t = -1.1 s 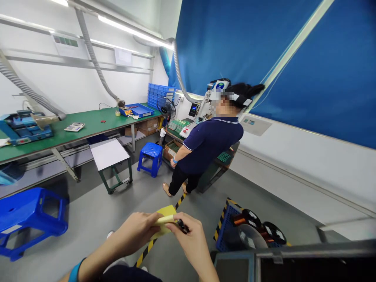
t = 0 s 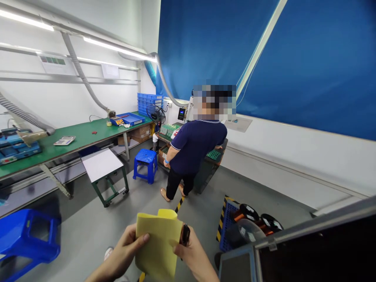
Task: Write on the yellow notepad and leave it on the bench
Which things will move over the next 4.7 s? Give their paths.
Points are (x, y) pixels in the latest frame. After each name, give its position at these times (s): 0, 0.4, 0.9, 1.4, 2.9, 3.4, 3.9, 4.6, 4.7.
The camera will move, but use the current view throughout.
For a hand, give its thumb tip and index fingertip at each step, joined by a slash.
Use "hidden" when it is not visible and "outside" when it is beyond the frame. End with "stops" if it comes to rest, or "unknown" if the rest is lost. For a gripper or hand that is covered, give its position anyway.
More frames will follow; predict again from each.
yellow notepad: (157, 246) (153, 245) (154, 237) (157, 236) hidden (147, 265) outside (143, 274) (142, 274)
black pen: (185, 236) (181, 238) (180, 234) (179, 227) hidden (170, 259) (164, 245) (170, 257) (171, 256)
left hand: (148, 235)/(154, 232) (145, 229)/(149, 224) (139, 217)/(150, 220) (143, 218)/(152, 216) unknown
right hand: (172, 246)/(166, 229) (171, 239)/(167, 239) (168, 229)/(169, 224) (171, 225)/(165, 221) unknown

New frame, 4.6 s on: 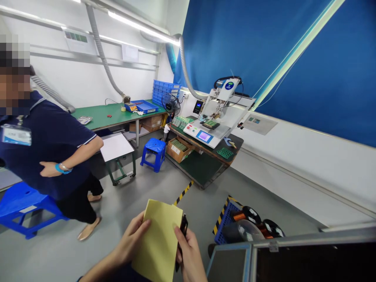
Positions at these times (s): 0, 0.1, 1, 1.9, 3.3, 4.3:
yellow notepad: (158, 240) (158, 241) (160, 239) (159, 264) (173, 227) (174, 217)
black pen: (183, 233) (184, 232) (188, 228) (184, 242) (212, 249) (201, 231)
left hand: (151, 218)/(156, 213) (151, 217)/(156, 213) (158, 224)/(155, 197) (170, 231)/(174, 226) (160, 219)/(160, 214) (167, 212)/(168, 209)
right hand: (176, 226)/(171, 229) (175, 225)/(171, 231) (178, 221)/(173, 228) (173, 235)/(167, 235) (194, 235)/(189, 235) (186, 221)/(181, 220)

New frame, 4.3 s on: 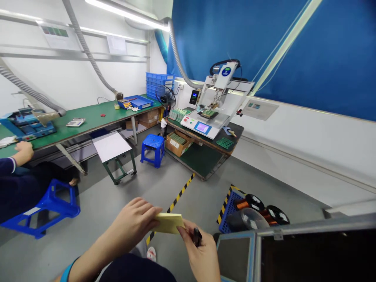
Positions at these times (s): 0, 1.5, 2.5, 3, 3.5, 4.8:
yellow notepad: (166, 223) (129, 146) (138, 117) (124, 113) (120, 111) (146, 105)
black pen: (196, 237) hidden (143, 112) (129, 108) (126, 104) (154, 104)
left hand: (158, 218)/(160, 214) (127, 146)/(126, 148) (136, 118)/(136, 121) (122, 113)/(122, 116) (116, 112)/(117, 116) (140, 101)/(140, 105)

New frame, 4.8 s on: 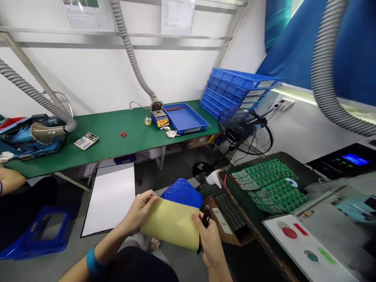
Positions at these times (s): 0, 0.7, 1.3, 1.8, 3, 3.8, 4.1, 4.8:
yellow notepad: (172, 223) (171, 207) (163, 217) (184, 220) (137, 218) (131, 223) (138, 244) (140, 258)
black pen: (204, 223) (200, 219) (199, 231) (225, 262) (180, 229) (150, 238) (132, 243) (124, 275)
left hand: (157, 195)/(154, 205) (157, 197)/(158, 195) (151, 190)/(146, 199) (169, 209)/(169, 193) (117, 215)/(121, 202) (114, 211)/(124, 210) (124, 228)/(134, 225) (119, 242)/(139, 239)
right hand: (190, 213)/(186, 215) (186, 208)/(183, 204) (186, 218)/(181, 217) (229, 243)/(218, 232) (174, 210)/(172, 211) unknown

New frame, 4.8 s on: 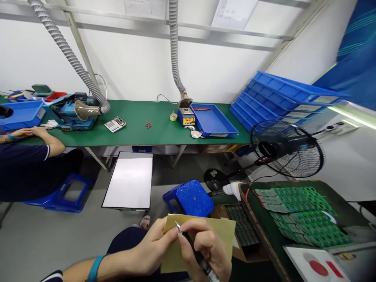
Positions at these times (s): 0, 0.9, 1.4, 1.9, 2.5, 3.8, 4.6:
yellow notepad: (197, 243) (199, 246) (199, 241) (199, 235) (194, 233) (196, 233) (197, 234)
black pen: (197, 254) (198, 259) (200, 252) (199, 246) (201, 242) (203, 242) (204, 244)
left hand: (181, 224)/(186, 225) (183, 229)/(185, 237) (187, 224)/(191, 242) (188, 218)/(193, 233) (183, 215)/(190, 220) (186, 215)/(192, 223) (187, 216)/(194, 222)
right hand: (184, 234)/(194, 255) (183, 234)/(194, 260) (185, 229)/(196, 253) (184, 223)/(193, 244) (184, 217)/(194, 238) (185, 218)/(197, 239) (186, 219)/(198, 240)

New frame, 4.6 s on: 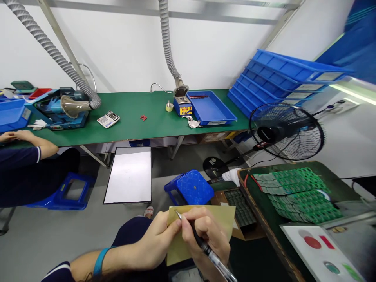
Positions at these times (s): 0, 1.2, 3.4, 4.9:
yellow notepad: (198, 233) (176, 214) (168, 117) (165, 113)
black pen: (206, 247) (225, 206) (187, 125) (170, 107)
left hand: (186, 216)/(194, 219) (155, 198)/(159, 199) (164, 115)/(164, 116) (169, 118)/(167, 113)
right hand: (186, 219)/(199, 243) (228, 210)/(207, 193) (188, 124)/(186, 126) (170, 107)/(170, 109)

